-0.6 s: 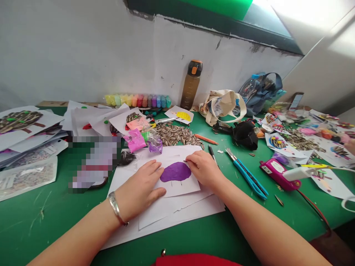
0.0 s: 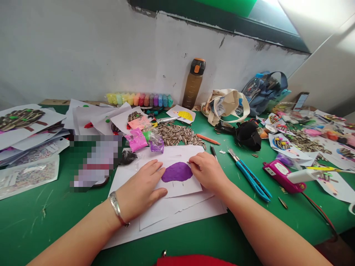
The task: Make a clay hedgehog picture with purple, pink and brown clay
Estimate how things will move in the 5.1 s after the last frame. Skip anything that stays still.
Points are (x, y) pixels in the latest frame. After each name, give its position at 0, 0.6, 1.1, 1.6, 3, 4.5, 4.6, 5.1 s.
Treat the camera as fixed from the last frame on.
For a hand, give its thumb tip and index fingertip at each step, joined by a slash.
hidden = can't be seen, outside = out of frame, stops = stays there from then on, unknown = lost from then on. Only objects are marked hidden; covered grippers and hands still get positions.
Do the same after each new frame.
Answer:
striped sunflower seed: (189, 163) (189, 164) (190, 165) (193, 176) (186, 180) (194, 173) (197, 172) (193, 170)
right hand: (192, 163)/(188, 165) (193, 166)/(189, 168) (195, 165)/(190, 168) (197, 172)/(193, 178) (191, 175)/(188, 181) (200, 168)/(195, 174) stops

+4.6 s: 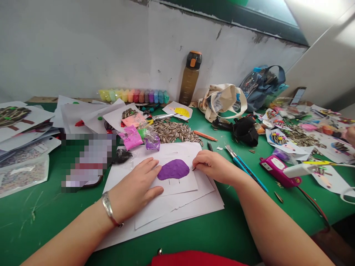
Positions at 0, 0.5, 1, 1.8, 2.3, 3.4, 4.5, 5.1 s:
striped sunflower seed: (194, 169) (190, 168) (183, 171) hidden hidden hidden hidden (163, 185)
right hand: (198, 164)/(192, 171) (196, 163)/(191, 169) (188, 168)/(184, 174) (185, 173)/(175, 173) (184, 173)/(173, 174) (180, 178)/(171, 179) (171, 178)/(170, 184) (171, 179)/(171, 187)

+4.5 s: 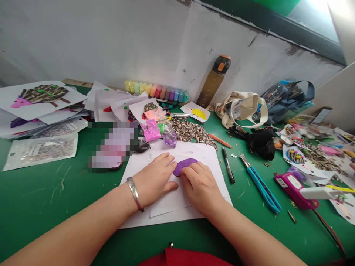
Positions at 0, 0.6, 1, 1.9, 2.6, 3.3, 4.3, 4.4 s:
striped sunflower seed: hidden (178, 180) hidden hidden hidden (174, 176) (184, 164) hidden
right hand: (186, 175)/(184, 180) (186, 176)/(185, 183) (188, 174)/(187, 181) (184, 176)/(183, 182) (188, 177)/(182, 181) (179, 175)/(181, 183) (187, 165)/(187, 169) (190, 160)/(189, 163)

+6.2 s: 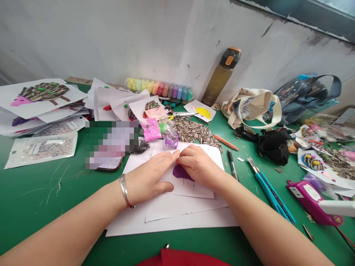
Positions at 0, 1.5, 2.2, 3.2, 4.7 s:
left hand: (173, 184)/(182, 154) (173, 184)/(181, 156) (172, 185)/(182, 155) (175, 186)/(178, 172) (174, 187)/(179, 169)
right hand: (182, 161)/(178, 168) (182, 161)/(179, 167) (177, 166)/(177, 174) (180, 177)/(178, 183) (186, 179)/(180, 184)

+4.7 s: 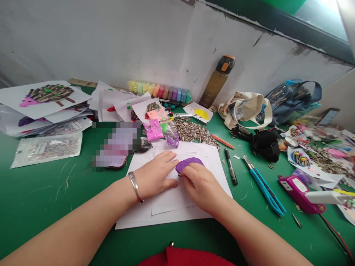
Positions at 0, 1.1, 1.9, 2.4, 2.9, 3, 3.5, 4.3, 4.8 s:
striped sunflower seed: (180, 175) (197, 162) (201, 157) (215, 147) (211, 149) (210, 149) (208, 152) stops
left hand: (176, 183)/(181, 166) (175, 181)/(187, 170) (176, 180)/(187, 170) (177, 183)/(186, 167) (178, 183)/(184, 160) (178, 183)/(183, 160) (176, 182)/(178, 160) stops
right hand: (187, 175)/(182, 180) (202, 163)/(198, 165) (206, 159)/(202, 161) (221, 149)/(218, 150) (217, 151)/(213, 152) (216, 150)/(212, 151) (213, 152)/(205, 149) (189, 175)/(178, 168) (192, 175)/(179, 171)

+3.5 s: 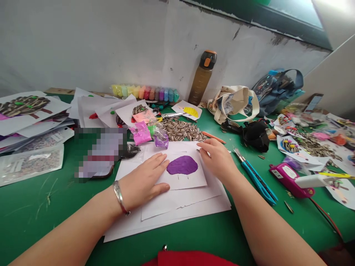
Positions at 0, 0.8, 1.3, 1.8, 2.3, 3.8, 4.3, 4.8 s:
right hand: (203, 150)/(196, 147) (180, 176)/(168, 171) (183, 176)/(170, 173) (185, 178)/(173, 178) (184, 177)/(172, 179) (172, 182)/(169, 169) (172, 183)/(167, 162) (173, 183)/(166, 167)

